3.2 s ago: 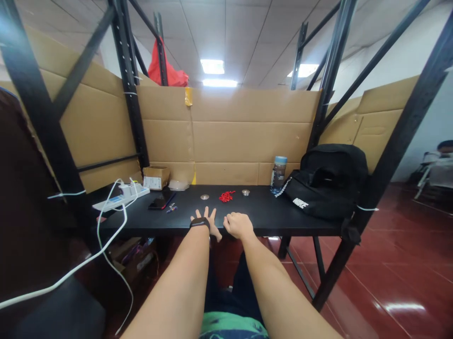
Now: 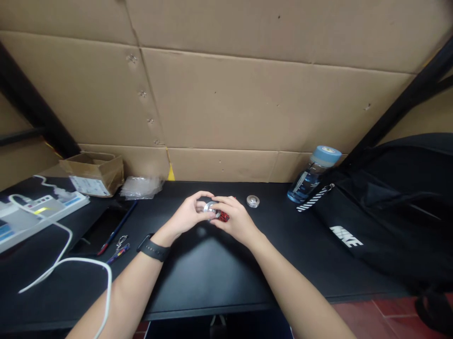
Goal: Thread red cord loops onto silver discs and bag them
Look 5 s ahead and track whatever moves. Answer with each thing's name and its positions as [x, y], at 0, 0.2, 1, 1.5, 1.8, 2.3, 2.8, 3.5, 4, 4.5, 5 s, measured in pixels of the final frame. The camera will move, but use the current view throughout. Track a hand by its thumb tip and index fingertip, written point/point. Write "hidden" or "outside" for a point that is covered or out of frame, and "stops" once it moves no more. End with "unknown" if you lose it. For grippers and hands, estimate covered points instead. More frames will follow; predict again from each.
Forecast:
silver metal disc: [208, 206] [209, 206] [251, 207] [257, 220] [260, 231] [258, 231] [259, 229] [257, 225] stops
left hand: [216, 217]/[213, 199] [218, 218]/[214, 196] [185, 206]/[188, 202] [184, 221]/[182, 210] [187, 237]/[183, 220] [186, 243]/[182, 224] [186, 243]/[183, 224] unknown
right hand: [212, 223]/[209, 211] [211, 225]/[209, 214] [249, 209]/[250, 201] [254, 225]/[254, 214] [261, 236]/[258, 222] [262, 239]/[257, 222] [267, 241]/[261, 223] [254, 232]/[257, 220] [264, 206]/[262, 211] [260, 205]/[257, 207] [256, 233]/[255, 218]

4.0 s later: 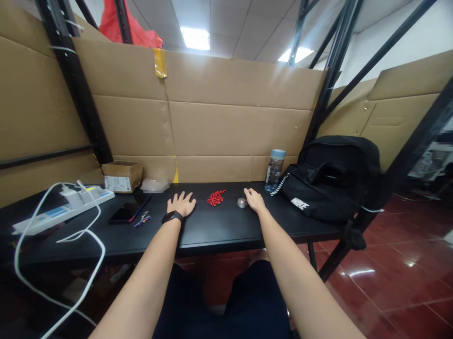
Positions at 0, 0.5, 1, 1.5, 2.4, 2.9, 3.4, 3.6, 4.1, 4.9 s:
silver metal disc: [241, 202] [241, 202] [241, 201] [242, 202] [237, 221] [237, 221] [237, 221] [237, 221] [237, 221] [218, 224]
left hand: [195, 199]/[191, 193] [196, 195]/[195, 190] [194, 201]/[196, 195] [193, 225]/[196, 216] [191, 228]/[193, 220] [191, 228]/[194, 220] [232, 225]/[240, 216] [232, 221]/[240, 212] [216, 210]/[227, 201] [215, 219]/[217, 212]
right hand: [245, 189]/[245, 196] [243, 190]/[241, 193] [240, 206]/[240, 199] [243, 207]/[244, 198] [241, 216]/[245, 205] [239, 210]/[238, 201] [241, 194]/[238, 196] [236, 192]/[233, 193] [227, 190]/[227, 191] [231, 193]/[226, 191]

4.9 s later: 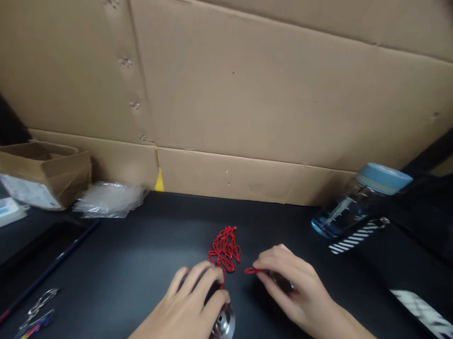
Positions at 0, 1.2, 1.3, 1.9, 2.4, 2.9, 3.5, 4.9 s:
silver metal disc: [222, 322] [229, 306] [230, 309] [235, 311] [240, 320] [243, 324] [247, 333] [246, 325]
red cord loop: [251, 271] [243, 298] [238, 297] [237, 307] [240, 315] [241, 320] [243, 325] [246, 323]
left hand: [218, 325]/[223, 303] [220, 305]/[231, 317] [221, 305]/[236, 319] [220, 315]/[241, 332] [225, 307]/[241, 325] [231, 316]/[241, 326] [236, 318]/[240, 324] [235, 317]/[238, 304]
right hand: [265, 274]/[256, 271] [255, 303]/[242, 293] [254, 306]/[240, 299] [251, 320]/[239, 323] [251, 322]/[242, 331] [246, 326]/[244, 322] [249, 326]/[246, 322] outside/[244, 307]

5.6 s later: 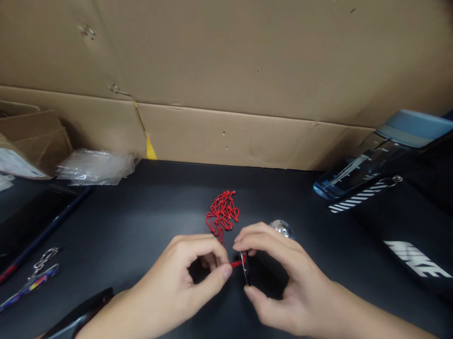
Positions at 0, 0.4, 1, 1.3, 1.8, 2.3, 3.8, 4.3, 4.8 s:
silver metal disc: [245, 267] [222, 231] [173, 197] [175, 200] stops
silver metal disc: [281, 231] [281, 231] [279, 232] [281, 233] [282, 233] [283, 233] [253, 273] [251, 271] [248, 259]
red cord loop: [237, 264] [215, 233] [171, 194] [170, 195] stops
red cord loop: hidden hidden [220, 237] [220, 237] [218, 234] [217, 259] [237, 268] [239, 268] [244, 257]
left hand: [230, 268]/[223, 279] [209, 237]/[207, 245] [171, 195]/[171, 195] [181, 204]/[188, 196] [214, 255]/[226, 248] [216, 261]/[221, 258] [234, 265]/[239, 268] [236, 262]/[244, 270] [227, 263]/[246, 261]
right hand: [251, 291]/[236, 252] [259, 253]/[250, 228] [281, 245]/[269, 224] [284, 245]/[272, 227] unknown

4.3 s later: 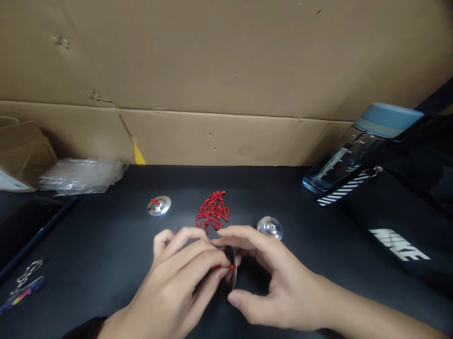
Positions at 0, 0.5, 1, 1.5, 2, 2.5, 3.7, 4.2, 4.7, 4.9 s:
silver metal disc: [159, 205] [159, 205] [159, 205] [159, 205] [159, 205] hidden [156, 206] [192, 244] [194, 239] [198, 230]
silver metal disc: [231, 267] [229, 257] [226, 270] [222, 274] [219, 271] [187, 223] [173, 260] [218, 229] [213, 232] [219, 220]
red cord loop: [155, 202] [155, 202] [155, 202] [155, 202] [155, 202] hidden [149, 203] [183, 239] [181, 234] [182, 228]
red cord loop: [225, 266] [230, 256] [218, 265] [228, 269] [230, 275] [203, 229] [176, 248] [231, 217] [221, 225] [230, 212]
left hand: [220, 261]/[228, 268] [212, 262]/[229, 258] [222, 279]/[227, 251] [214, 276]/[231, 257] [216, 282]/[228, 276] [192, 230]/[200, 229] [157, 201]/[159, 204] [187, 238]/[197, 236] [188, 235]/[195, 232] [191, 232]/[192, 225]
right hand: [233, 309]/[220, 236] [233, 284]/[228, 235] [233, 295]/[230, 257] [236, 271]/[233, 272] [241, 276]/[236, 279] [243, 270]/[230, 262] [187, 281]/[171, 263] [246, 242]/[218, 232] [242, 251]/[214, 229] [242, 246]/[220, 222]

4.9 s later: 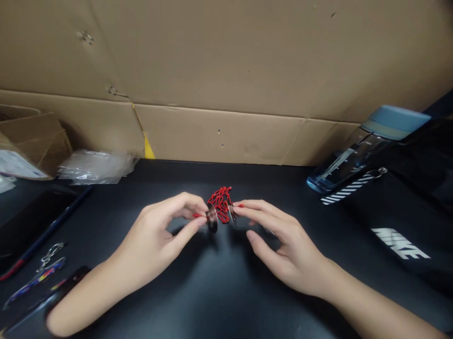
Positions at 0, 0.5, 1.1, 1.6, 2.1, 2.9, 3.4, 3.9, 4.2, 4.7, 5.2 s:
silver metal disc: [212, 219] [216, 233] [218, 248] [214, 248] [218, 258] [226, 258] [251, 225] [245, 240] [244, 240] [245, 251] [239, 258]
silver metal disc: [231, 211] [218, 235] [223, 249] [221, 248] [223, 257] [230, 254] [250, 224] [245, 241] [245, 241] [245, 253] [239, 261]
red cord loop: [198, 216] [206, 229] [208, 245] [203, 245] [206, 259] [214, 257] [240, 223] hidden hidden hidden hidden
red cord loop: [239, 205] [225, 228] [230, 243] [231, 243] [233, 253] [242, 251] [261, 224] [250, 241] [250, 241] [239, 250] [233, 258]
small clear plastic bag: hidden hidden hidden [84, 161] [70, 162] [96, 159] [210, 231] [209, 231] [209, 229] [212, 243] [211, 246]
left hand: [204, 221]/[205, 215] [212, 234]/[215, 224] [216, 246]/[221, 230] [216, 249]/[222, 228] [148, 175]/[153, 167] [95, 156]/[105, 138] [212, 274]/[231, 270] [208, 266]/[234, 254] [212, 266]/[234, 258] [207, 274]/[235, 275] [210, 280]/[234, 285]
right hand: [252, 236]/[232, 213] [237, 260]/[215, 236] [227, 263]/[222, 246] [227, 265]/[219, 239] [233, 273]/[218, 253] [238, 269]/[227, 241] [255, 239]/[247, 214] [254, 255]/[238, 244] [255, 256]/[239, 245] [249, 263]/[235, 252] [243, 271]/[228, 259]

